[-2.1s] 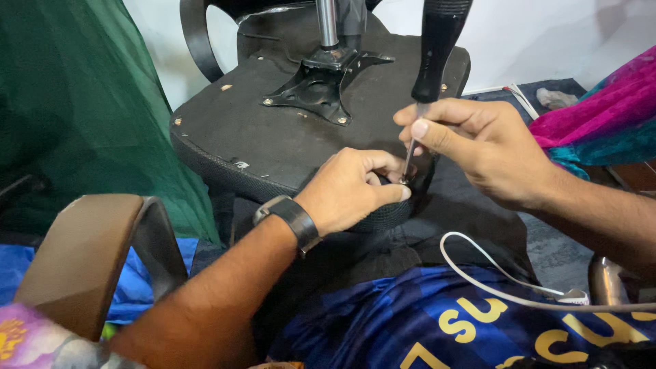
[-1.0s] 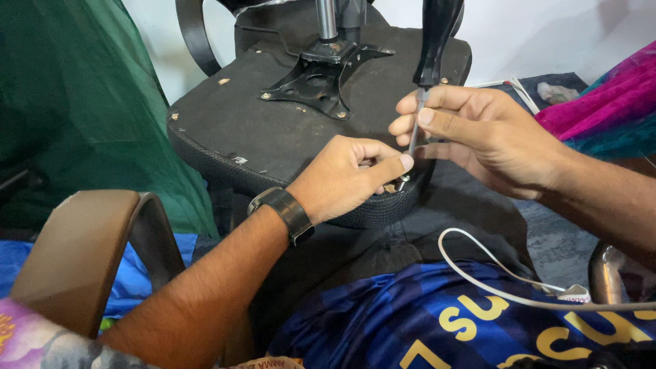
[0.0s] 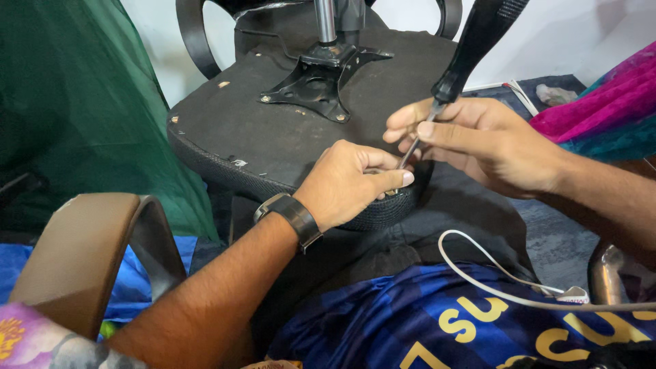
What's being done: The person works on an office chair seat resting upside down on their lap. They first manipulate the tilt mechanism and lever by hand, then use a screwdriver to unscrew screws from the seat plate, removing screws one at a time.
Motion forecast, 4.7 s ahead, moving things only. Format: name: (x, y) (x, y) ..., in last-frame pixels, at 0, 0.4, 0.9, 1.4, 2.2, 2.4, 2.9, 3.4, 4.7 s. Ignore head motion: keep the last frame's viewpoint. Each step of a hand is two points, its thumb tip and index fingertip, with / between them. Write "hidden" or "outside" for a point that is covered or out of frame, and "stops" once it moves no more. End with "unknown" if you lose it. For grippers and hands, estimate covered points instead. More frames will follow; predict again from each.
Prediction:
black-handled screwdriver: (454, 78) (431, 70) (424, 74) (434, 75) (432, 75) (424, 79) (440, 77) (444, 77) (432, 82)
left hand: (410, 178)/(407, 172) (408, 173)/(402, 175) (404, 180)/(399, 176) (410, 187)/(401, 178) (403, 183)/(400, 179) (406, 184)/(400, 176) (408, 188)/(401, 179) (405, 185)/(399, 175) (407, 188)/(397, 181)
right hand: (428, 133)/(399, 126) (424, 127)/(397, 126) (419, 132)/(398, 129) (423, 127)/(412, 131) (429, 131)/(402, 125) (418, 133)/(408, 133) (417, 135)/(403, 133) (417, 137)/(402, 136) (416, 140)/(407, 142)

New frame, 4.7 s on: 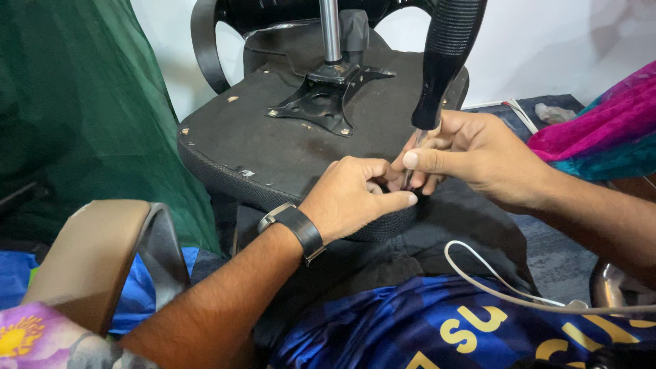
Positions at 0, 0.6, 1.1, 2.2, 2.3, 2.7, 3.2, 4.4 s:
black-handled screwdriver: (432, 99) (441, 96) (415, 108) (413, 98) (420, 98) (417, 98) (425, 99) (425, 101)
right hand: (417, 154)/(408, 156) (431, 142)/(410, 144) (418, 156)/(401, 163) (411, 144)/(395, 150) (409, 146)/(399, 151) (410, 149)/(399, 153) (409, 153)/(404, 159) (420, 149)/(400, 149)

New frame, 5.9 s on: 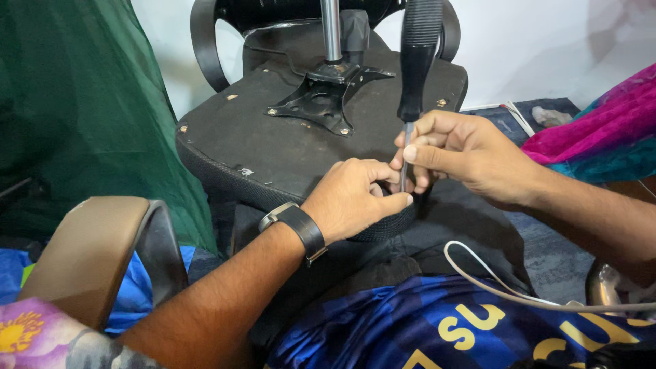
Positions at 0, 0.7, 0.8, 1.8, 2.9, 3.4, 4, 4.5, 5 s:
black-handled screwdriver: (412, 97) (419, 101) (425, 104) (429, 104) (430, 103) (406, 105) (414, 109) (423, 105) (430, 109)
right hand: (412, 150)/(397, 146) (415, 150)/(401, 148) (412, 155)/(398, 152) (421, 158)/(399, 158) (418, 158)/(402, 155) (419, 155)/(399, 157) (415, 161)/(399, 164) (418, 156)/(395, 149) (412, 159)/(407, 158)

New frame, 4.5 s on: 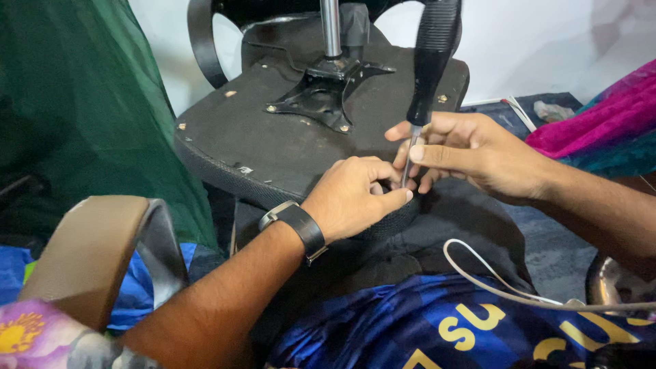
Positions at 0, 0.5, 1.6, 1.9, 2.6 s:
right hand: (418, 153)/(395, 145) (412, 155)/(407, 155) (411, 156)/(408, 159) (412, 154)/(409, 158) (411, 164)/(405, 163)

